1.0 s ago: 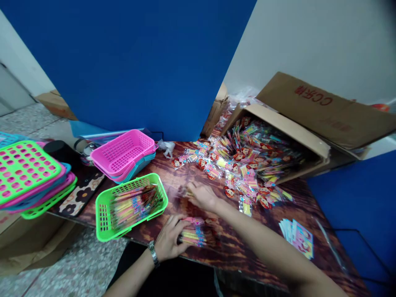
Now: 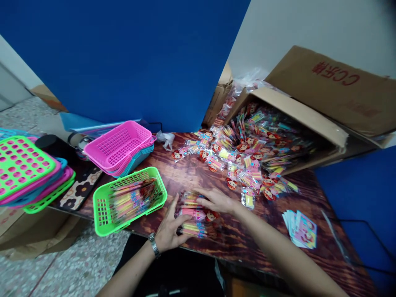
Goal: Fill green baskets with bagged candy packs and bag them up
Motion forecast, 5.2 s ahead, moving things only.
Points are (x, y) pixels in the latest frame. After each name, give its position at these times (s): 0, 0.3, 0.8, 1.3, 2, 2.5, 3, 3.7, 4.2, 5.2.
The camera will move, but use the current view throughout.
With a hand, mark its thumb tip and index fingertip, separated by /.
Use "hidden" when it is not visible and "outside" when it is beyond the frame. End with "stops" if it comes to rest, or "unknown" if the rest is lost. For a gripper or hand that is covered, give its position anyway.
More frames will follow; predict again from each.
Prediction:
large bundle of bagged candy sticks: (196, 223) (195, 224) (197, 225) (198, 224) (200, 218) stops
handful of bagged candy packs: hidden hidden hidden hidden (226, 187) (226, 187) (223, 184) (197, 183) (196, 177) (246, 206)
left hand: (190, 233)/(191, 217) (189, 233)/(192, 217) (191, 233)/(192, 216) (188, 229)/(201, 203) (187, 230)/(198, 206) stops
right hand: (197, 203)/(190, 191) (197, 204)/(188, 196) (194, 209)/(188, 198) (198, 206)/(191, 196) (201, 177)/(202, 167) (218, 165)/(218, 163) (221, 186)/(220, 181) (201, 188)/(199, 189) (204, 179)/(198, 176) (241, 201)/(241, 196)

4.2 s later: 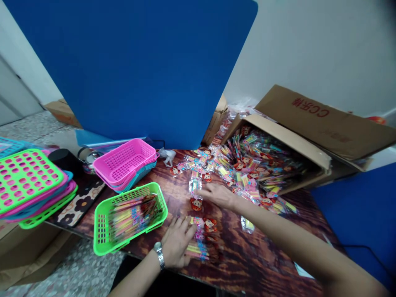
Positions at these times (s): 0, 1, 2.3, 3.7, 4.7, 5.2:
handful of bagged candy packs: (196, 194) (246, 227) (184, 204) (195, 208) stops
right hand: (204, 197)/(198, 194) (240, 221)/(240, 215) (188, 207)/(182, 194) (196, 218)/(190, 202) (195, 220)/(190, 208) (195, 219)/(196, 215)

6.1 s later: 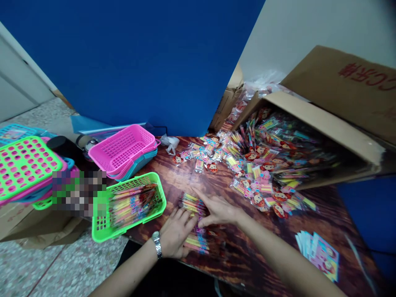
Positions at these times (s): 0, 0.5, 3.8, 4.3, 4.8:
large bundle of bagged candy sticks: (198, 232) (198, 231) (194, 215) (173, 218) (124, 207)
right hand: (199, 223)/(193, 189) (201, 209)/(193, 203) (200, 214)/(199, 199) (189, 218)/(190, 198) unknown

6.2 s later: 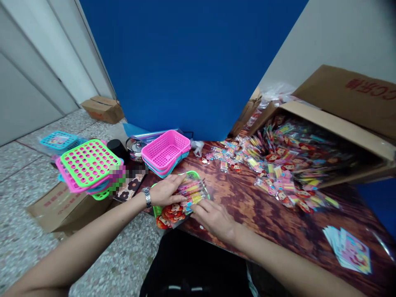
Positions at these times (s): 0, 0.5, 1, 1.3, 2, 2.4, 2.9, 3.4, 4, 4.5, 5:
left hand: (186, 198)/(188, 175) (186, 196)/(189, 175) (186, 205)/(191, 180) (188, 206)/(187, 185) (184, 179)/(190, 181) (189, 215)/(189, 184) (187, 212)/(191, 189) (188, 209)/(189, 181) (188, 207)/(193, 186) (187, 210)/(194, 186) (229, 251)/(242, 236)
right hand: (192, 213)/(193, 212) (170, 226)/(165, 222) (198, 192)/(191, 184) (189, 186)/(182, 180) (171, 202)/(165, 195) (192, 205)/(188, 203) (193, 199)/(190, 197) (188, 197)/(183, 190) (218, 161)/(220, 152) (237, 182)/(228, 173) (249, 175)/(241, 174)

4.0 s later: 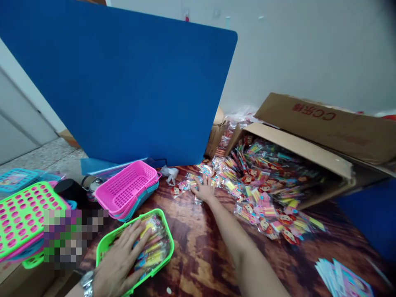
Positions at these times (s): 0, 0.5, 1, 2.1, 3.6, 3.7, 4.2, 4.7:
large bundle of bagged candy sticks: (142, 247) (140, 250) (133, 254) stops
small stack of yellow candy packs: hidden (210, 241) (210, 241) (210, 241) (211, 270) (212, 270) (210, 268) (211, 275)
left hand: (144, 265)/(150, 233) (137, 275)/(147, 237) outside (208, 288)/(203, 255) (192, 264)/(195, 250) (200, 273)/(192, 244) (208, 279)/(196, 246) (205, 283)/(206, 262)
right hand: (192, 189)/(195, 178) (211, 214)/(202, 204) (223, 205)/(216, 204) (203, 210)/(201, 201) (215, 269)/(206, 268) (213, 267)/(207, 264) (219, 274)/(210, 250) (201, 247)/(195, 240)

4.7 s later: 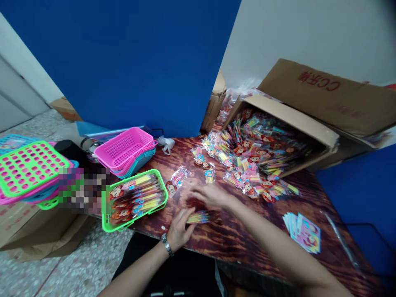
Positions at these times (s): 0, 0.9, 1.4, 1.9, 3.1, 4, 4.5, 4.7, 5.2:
small stack of yellow candy packs: (199, 218) (202, 219) (201, 218) (201, 218) (201, 221) (200, 224) stops
small stack of pink and yellow candy packs: (177, 180) (189, 183) (211, 177) hidden (221, 180) (199, 195) (201, 196) (201, 198) (203, 203)
left hand: (193, 222)/(195, 208) (194, 223)/(199, 214) (194, 223)/(198, 214) (195, 221)/(199, 212) (194, 226)/(197, 218) (193, 230)/(195, 213) (191, 229)/(194, 216) (191, 226)/(194, 216) (190, 227)/(195, 221)
right hand: (192, 198)/(187, 194) (188, 185)/(188, 178) (210, 178)/(208, 178) unknown

